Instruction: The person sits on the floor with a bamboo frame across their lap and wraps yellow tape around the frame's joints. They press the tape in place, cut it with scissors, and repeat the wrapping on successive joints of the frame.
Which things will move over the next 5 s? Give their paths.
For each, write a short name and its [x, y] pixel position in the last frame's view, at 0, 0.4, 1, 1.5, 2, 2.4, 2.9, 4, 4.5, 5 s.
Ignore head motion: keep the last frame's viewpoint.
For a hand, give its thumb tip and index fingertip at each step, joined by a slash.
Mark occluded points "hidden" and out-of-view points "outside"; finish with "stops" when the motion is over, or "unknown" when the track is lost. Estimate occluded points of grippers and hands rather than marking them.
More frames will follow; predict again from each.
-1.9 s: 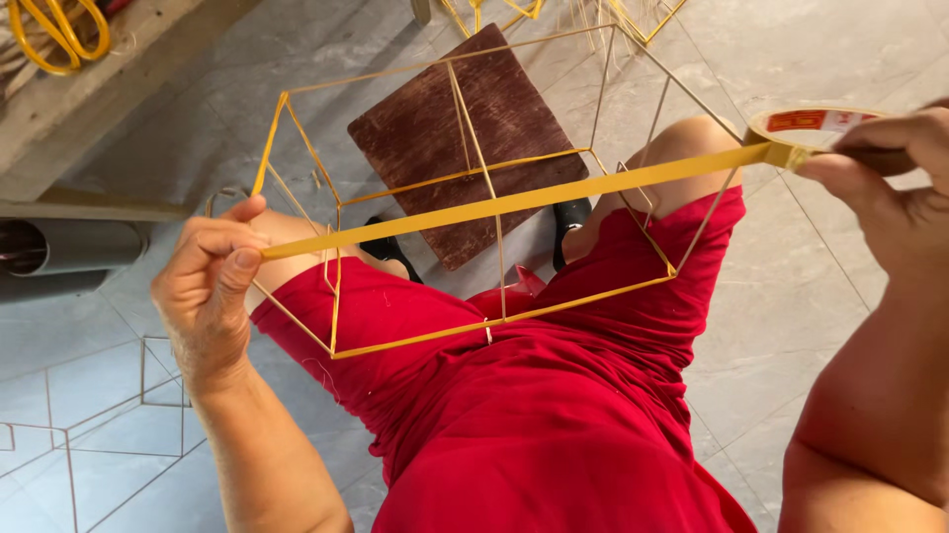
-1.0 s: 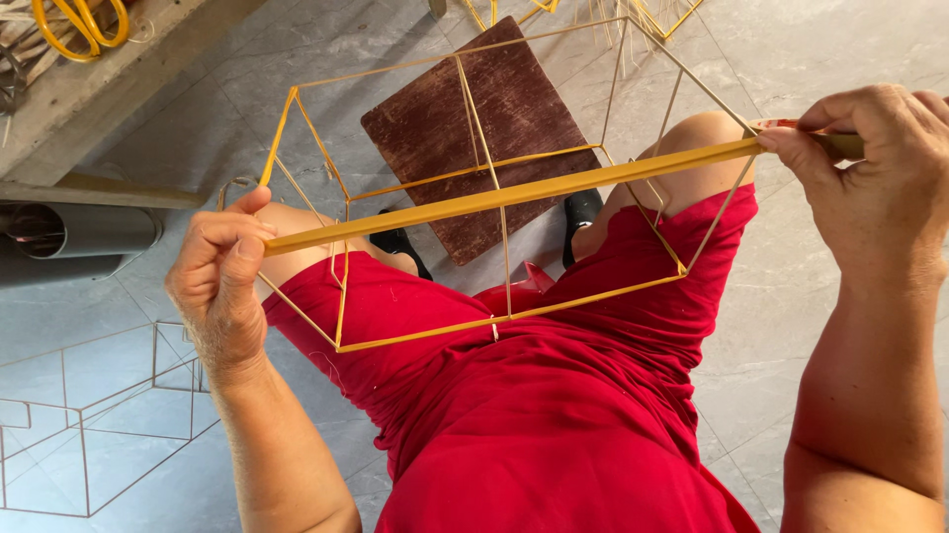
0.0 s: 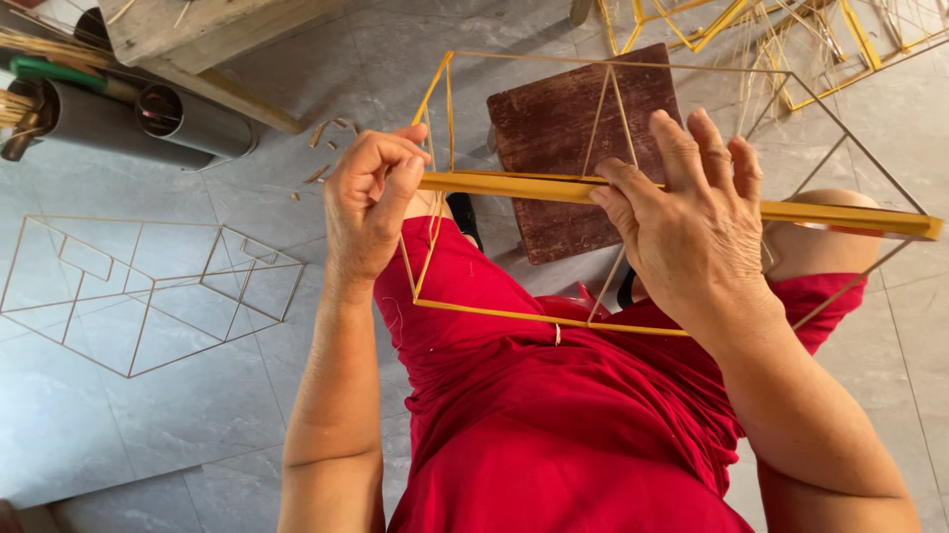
box-shaped frame with yellow tape: [630, 192] [632, 189] [615, 177] [605, 176] [606, 170] [568, 171] [583, 175] [643, 209] [669, 209] [666, 224]
roll of yellow tape: [867, 224] [867, 224] [867, 224] [867, 224] [867, 224] [840, 225] [879, 261] [583, 309] [619, 418] outside
left hand: [414, 157]/[420, 170] [420, 156]/[424, 150] [450, 162]/[444, 167] [615, 196]/[588, 192] [641, 211]/[672, 171] [814, 209]/[819, 190] [782, 266]/[786, 263] [457, 267]/[463, 241] [499, 320]/[505, 281] [488, 307]/[479, 295]
right hand: [592, 197]/[598, 171] [481, 196]/[509, 185] [607, 203]/[602, 149] [648, 213]/[643, 192] [865, 221]/[923, 174] [804, 233]/[814, 226] [859, 212]/[862, 190] [575, 265]/[596, 246] [622, 472]/[653, 414] [908, 509]/outside

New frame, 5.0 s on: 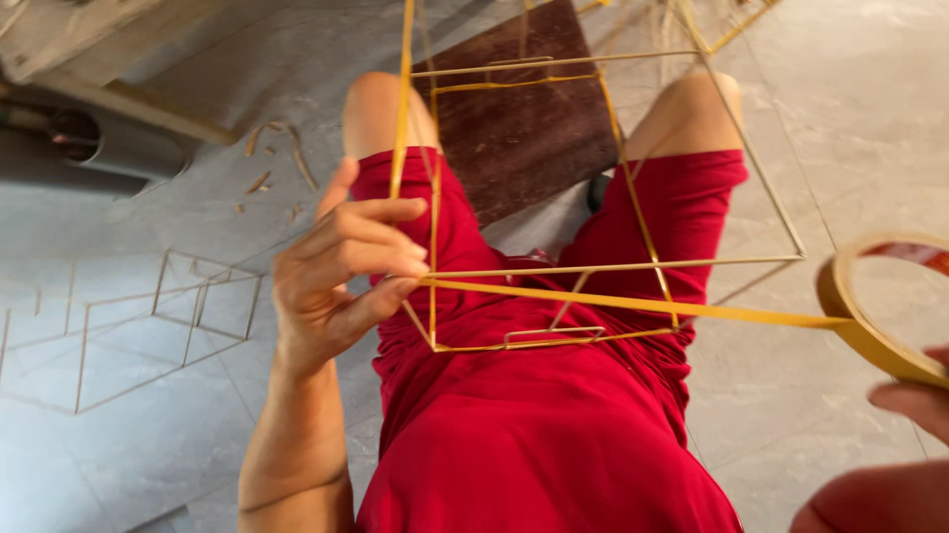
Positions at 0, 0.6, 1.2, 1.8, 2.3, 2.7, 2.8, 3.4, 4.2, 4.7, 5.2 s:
box-shaped frame with yellow tape: [571, 170] [556, 177] [550, 167] [555, 158] [553, 146] [540, 131] [533, 142] [515, 176] [530, 141] [561, 116] [546, 130]
roll of yellow tape: [904, 311] [844, 252] [844, 254] [844, 254] [809, 227] [789, 219] [754, 229] [577, 261] [381, 134] [466, 168] [941, 153]
left hand: [422, 276]/[411, 266] [390, 264]/[389, 273] [431, 262]/[439, 260] [529, 267]/[494, 266] [587, 274]/[605, 206] [753, 216]/[752, 207] [722, 240]/[710, 225] [508, 344]/[462, 299] [291, 131]/[299, 118] [337, 159]/[339, 144] [325, 153]/[324, 157]
right hand: [831, 396]/[866, 355] [796, 295]/[862, 289] [655, 268]/[650, 245] [593, 273]/[571, 227] [778, 260]/[810, 208] [760, 221]/[763, 213] [731, 230]/[732, 221] [558, 213]/[577, 168] [378, 162]/[409, 134] [506, 272]/[503, 193] [884, 186]/[917, 175]

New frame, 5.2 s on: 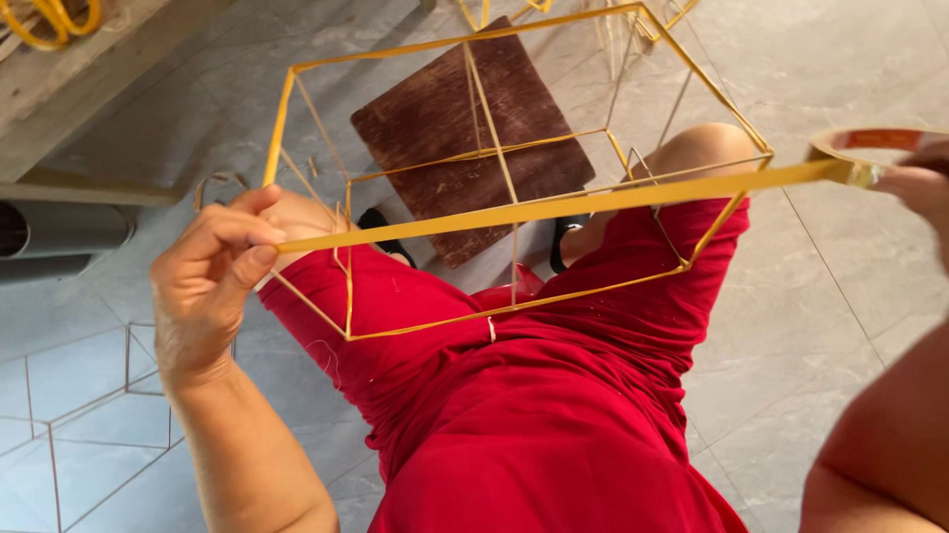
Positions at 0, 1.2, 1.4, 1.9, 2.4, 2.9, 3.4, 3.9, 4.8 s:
box-shaped frame with yellow tape: [501, 178] [506, 166] [508, 162] [511, 160] [498, 160] [484, 160] [482, 159] [484, 159] [471, 155]
roll of yellow tape: [887, 154] [752, 148] [752, 148] [752, 148] [752, 148] [752, 148] [752, 148] [734, 148] [692, 153]
left hand: [273, 244]/[273, 246] [276, 230]/[279, 221] [279, 224]/[293, 226] [327, 222]/[309, 227] [473, 202]/[462, 177] [497, 184]/[479, 175] [644, 170]/[656, 131] [736, 149]/[709, 150] [519, 167]/[511, 142]
right hand: [836, 185]/[866, 170] [521, 179]/[505, 155] [433, 211]/[424, 183] [391, 228]/[369, 193] [572, 172]/[587, 160] [535, 209]/[552, 162] [791, 166]/[821, 139] [728, 179]/[744, 146] [703, 157]/[729, 144]

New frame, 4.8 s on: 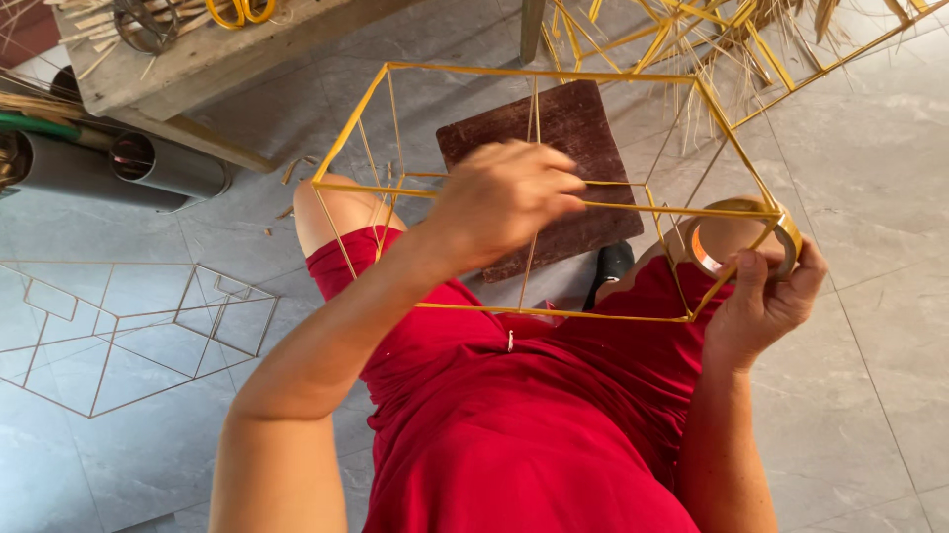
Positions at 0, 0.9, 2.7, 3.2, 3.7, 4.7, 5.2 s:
box-shaped frame with yellow tape: [537, 192] [566, 191] [549, 174] [567, 185] [552, 170] [535, 174] [540, 172]
roll of yellow tape: [743, 240] [763, 238] [748, 200] hidden hidden [858, 197] [910, 192]
large dark-handled scissors: hidden hidden outside [796, 288] [808, 271] [723, 310] [748, 297]
left hand: [576, 211]/[574, 189] [468, 154]/[491, 135] outside [930, 236]/[874, 239] outside/[892, 212] [784, 218]/[815, 204] [802, 205]/[844, 193]
right hand: [753, 247]/[781, 241] [813, 252]/[795, 255] [888, 303]/[897, 290] [711, 333]/[787, 305] [722, 290]/[824, 273] [693, 338]/[722, 288] [709, 318]/[744, 271]

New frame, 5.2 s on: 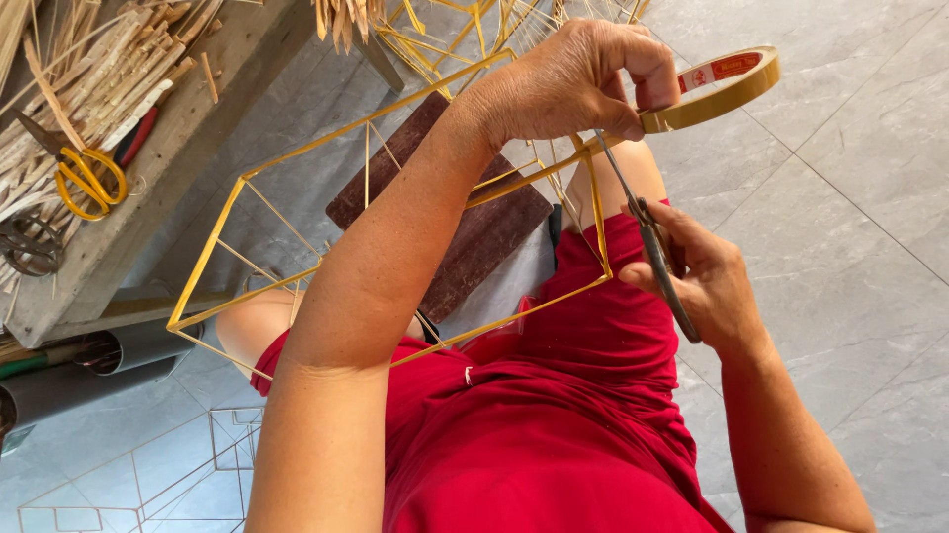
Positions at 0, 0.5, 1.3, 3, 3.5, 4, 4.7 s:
box-shaped frame with yellow tape: [393, 225] [394, 231] [370, 250] hidden [658, 98] [694, 100] [710, 99]
roll of yellow tape: [706, 89] [610, 23] outside [355, 246] [370, 214] [384, 166] [418, 107]
large dark-handled scissors: [647, 234] [697, 134] [625, 120] hidden outside outside outside
dark red wooden stool: [452, 215] [452, 215] [452, 215] [450, 190] [465, 172] [456, 187] [462, 183]
left hand: [638, 135]/[661, 111] outside outside [373, 210]/[359, 223] [401, 186]/[378, 189] [434, 163]/[417, 157] [441, 149]/[436, 144]
right hand: [619, 272]/[635, 209] [640, 167]/[678, 121] [583, 149]/[603, 101] unknown

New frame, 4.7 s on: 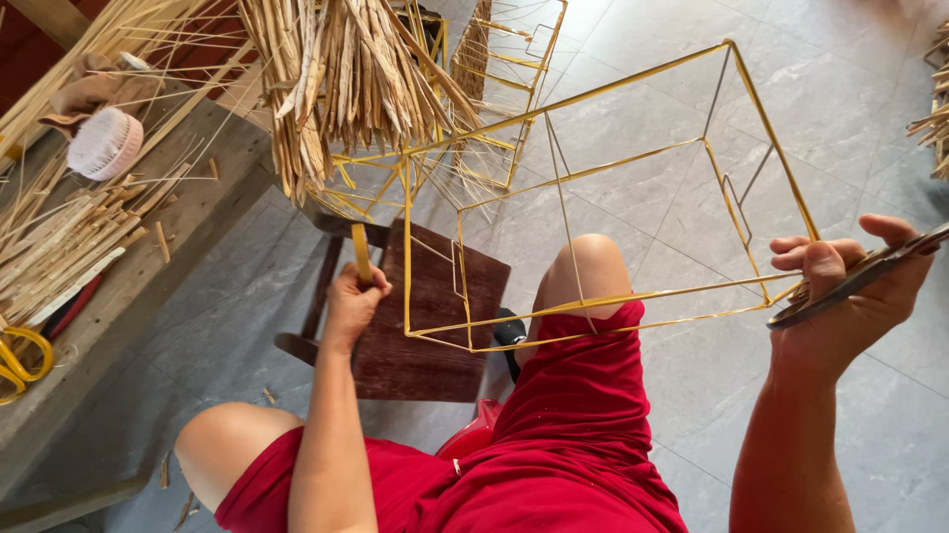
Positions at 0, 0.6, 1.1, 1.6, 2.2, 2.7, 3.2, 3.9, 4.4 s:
box-shaped frame with yellow tape: [590, 219] [565, 220] [452, 247] [418, 259] [375, 310] [349, 305] [406, 331] [366, 366] [341, 383]
roll of yellow tape: [362, 253] [453, 333] [321, 347] [233, 393] [183, 357] [218, 413] [325, 440] outside [432, 398]
large dark-handled scissors: [867, 274] [848, 271] [600, 207] [546, 146] [530, 172] [464, 176] [474, 187] [557, 349] [543, 353]
dark red wooden stool: [408, 311] [373, 326] stops
left hand: [384, 285]/[380, 281] [447, 355]/[457, 351] [349, 350]/[342, 334] [276, 384]/[243, 374] [225, 352]/[195, 348] [270, 430]/[246, 418] [375, 456]/[362, 437] outside [309, 420]/[299, 399]
right hand: [808, 252]/[856, 235] [797, 243]/[846, 228] [581, 218]/[587, 171] [543, 180]/[524, 151] [487, 214]/[491, 183] [422, 161]/[436, 123] [437, 166]/[455, 164] [544, 367]/[511, 291] [518, 386]/[498, 323]

